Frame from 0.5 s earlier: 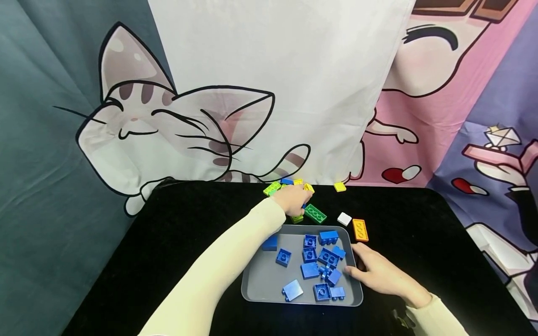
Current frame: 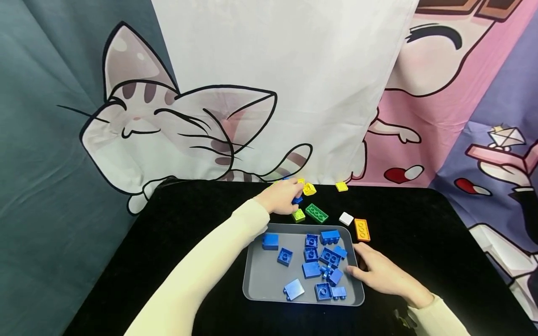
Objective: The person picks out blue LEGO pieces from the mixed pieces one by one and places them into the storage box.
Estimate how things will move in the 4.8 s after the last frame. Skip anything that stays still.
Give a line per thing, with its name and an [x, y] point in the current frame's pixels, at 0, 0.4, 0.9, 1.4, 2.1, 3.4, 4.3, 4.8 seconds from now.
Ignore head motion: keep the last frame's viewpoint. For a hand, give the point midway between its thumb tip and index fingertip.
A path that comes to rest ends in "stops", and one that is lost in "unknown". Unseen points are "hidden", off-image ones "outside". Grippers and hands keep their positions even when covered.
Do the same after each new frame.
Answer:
blue 2x3 LEGO brick: [298, 200] [292, 209] [280, 241] [272, 270] [271, 284] stops
left hand: [298, 203] [292, 212] [288, 241] [276, 274] [285, 268] [290, 191] [289, 184] [287, 187]

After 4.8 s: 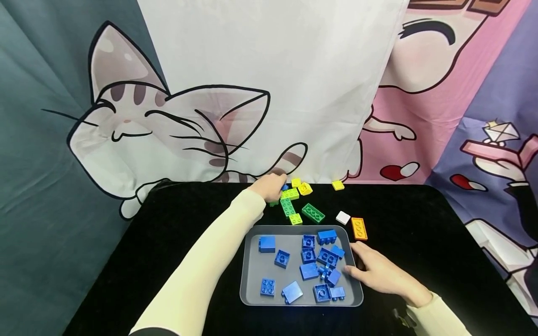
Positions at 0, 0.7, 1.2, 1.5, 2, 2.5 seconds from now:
blue rectangular LEGO brick: [284, 187] [284, 190] [283, 206] [278, 226] [271, 260] [268, 268]
left hand: [283, 187] [283, 191] [282, 209] [277, 229] [270, 263] [275, 268]

